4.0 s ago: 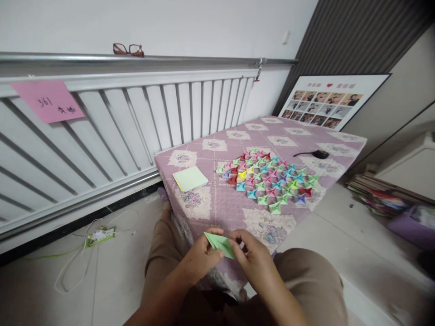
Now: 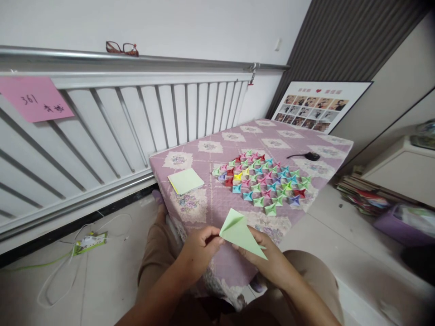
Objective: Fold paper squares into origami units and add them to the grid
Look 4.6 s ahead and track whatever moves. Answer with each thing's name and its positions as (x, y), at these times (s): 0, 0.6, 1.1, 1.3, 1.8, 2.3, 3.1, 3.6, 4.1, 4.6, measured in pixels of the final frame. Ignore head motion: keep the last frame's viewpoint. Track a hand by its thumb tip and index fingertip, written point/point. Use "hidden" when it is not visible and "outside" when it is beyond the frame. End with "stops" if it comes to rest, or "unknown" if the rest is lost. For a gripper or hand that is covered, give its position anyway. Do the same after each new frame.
light green folded paper: (239, 233) (241, 230) (242, 232) (242, 233) (239, 238) (238, 238) (232, 235) stops
left hand: (221, 239)/(226, 237) (220, 238)/(228, 233) (221, 238)/(228, 231) (219, 236)/(226, 232) (217, 236)/(224, 232) (218, 241)/(226, 237) (220, 252)/(223, 253) (222, 250)/(222, 257) (222, 251)/(219, 260) (222, 247)/(219, 256)
right hand: (233, 244)/(231, 240) (234, 241)/(227, 241) (235, 241)/(228, 243) (235, 243)/(228, 246) (233, 248)/(222, 253) (229, 251)/(223, 249) (230, 251)/(229, 257) (231, 243)/(232, 252) (232, 236)/(232, 238) (234, 229)/(234, 230)

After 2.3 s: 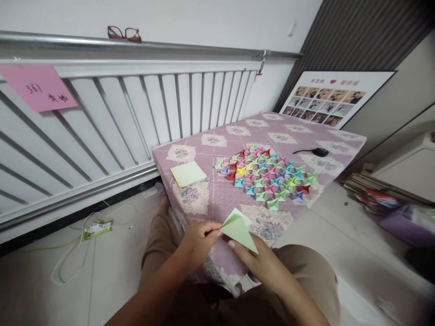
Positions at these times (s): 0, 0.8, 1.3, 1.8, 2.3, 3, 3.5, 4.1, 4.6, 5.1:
light green folded paper: (239, 229) (232, 226) (232, 226) (231, 229) (232, 229) (239, 216) (242, 202) (238, 200) (237, 205) (242, 208)
left hand: (219, 231)/(226, 228) (220, 242)/(223, 243) (223, 240)/(222, 246) (222, 241)/(219, 249) (223, 238)/(219, 246) (230, 225)/(228, 231) (241, 209)/(236, 218) (242, 211)/(236, 216) (238, 203)/(232, 202) (248, 207)/(240, 205)
right hand: (229, 241)/(223, 239) (230, 241)/(229, 247) (231, 234)/(232, 243) (233, 227)/(233, 229) (235, 220)/(235, 222) (243, 206)/(242, 214) (242, 206)/(242, 213) (243, 203)/(244, 212) (241, 209)/(246, 217) (253, 204)/(251, 207)

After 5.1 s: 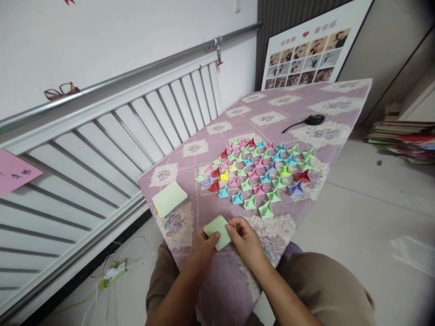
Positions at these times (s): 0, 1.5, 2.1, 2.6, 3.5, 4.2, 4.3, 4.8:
light green folded paper: (217, 232) (221, 237) (222, 239) (222, 240) (220, 241) (222, 244) stops
left hand: (222, 230)/(218, 227) (221, 232)/(221, 232) (222, 234)/(223, 235) (223, 234)/(222, 238) (221, 241)/(220, 241) (222, 239)/(219, 238) (220, 233)/(219, 234) (214, 226)/(216, 234)
right hand: (227, 225)/(229, 227) (226, 225)/(226, 224) (226, 225)/(231, 233) (228, 224)/(230, 231) (225, 228)/(227, 236) stops

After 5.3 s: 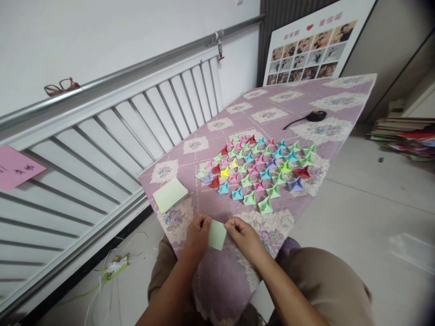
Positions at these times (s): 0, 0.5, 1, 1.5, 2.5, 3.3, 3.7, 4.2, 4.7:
light green folded paper: (216, 235) (227, 235) (229, 245) (226, 246) (216, 229) (217, 243) (214, 241) stops
left hand: (208, 219)/(210, 225) (214, 224)/(215, 232) (223, 230)/(223, 235) (221, 226)/(221, 230) (204, 217)/(205, 222) (209, 262)/(210, 264) (215, 273)/(219, 255) (220, 277)/(222, 253) (218, 278)/(220, 255)
right hand: (226, 224)/(227, 231) (231, 218)/(232, 227) (226, 225)/(228, 231) (224, 227)/(227, 235) (218, 235)/(218, 234) (218, 228)/(216, 223) (217, 228)/(213, 221) (218, 225)/(217, 220) (220, 237)/(218, 235)

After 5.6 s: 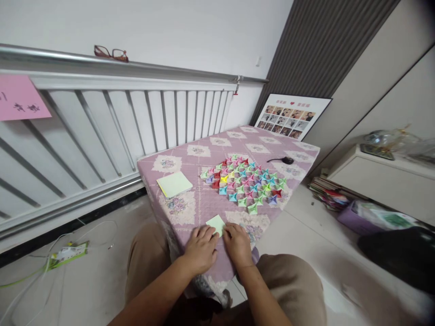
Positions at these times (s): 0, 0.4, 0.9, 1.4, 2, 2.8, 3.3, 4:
left hand: (219, 252)/(221, 235) (219, 252)/(220, 234) (219, 252)/(220, 234) (213, 231)/(214, 230) (211, 226)/(213, 220) (211, 226)/(212, 219) (210, 226)/(211, 223) (207, 222)/(209, 226)
right hand: (226, 231)/(224, 231) (218, 224)/(225, 221) (224, 213)/(225, 213) (220, 225)/(221, 218) (221, 225)/(221, 217) (222, 225)/(223, 226) (222, 225)/(222, 225) (223, 227)/(221, 229)

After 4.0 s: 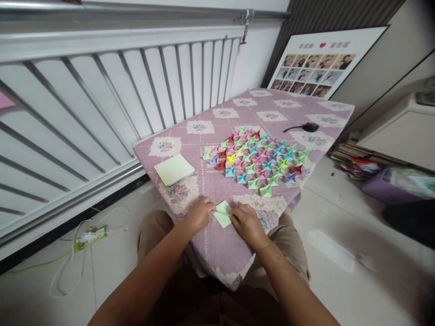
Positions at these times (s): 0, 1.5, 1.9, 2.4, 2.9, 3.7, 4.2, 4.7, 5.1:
left hand: (213, 210)/(216, 214) (212, 220)/(219, 215) (213, 221)/(222, 216) (212, 222)/(223, 217) (213, 221)/(220, 218) (218, 224)/(224, 213) (223, 233)/(230, 221) stops
right hand: (231, 214)/(230, 217) (232, 219)/(227, 219) (233, 219)/(228, 219) (239, 222)/(234, 217) (225, 228)/(222, 216) (224, 231)/(221, 218) (237, 232)/(234, 219) (231, 212)/(230, 205) (231, 211)/(230, 208)

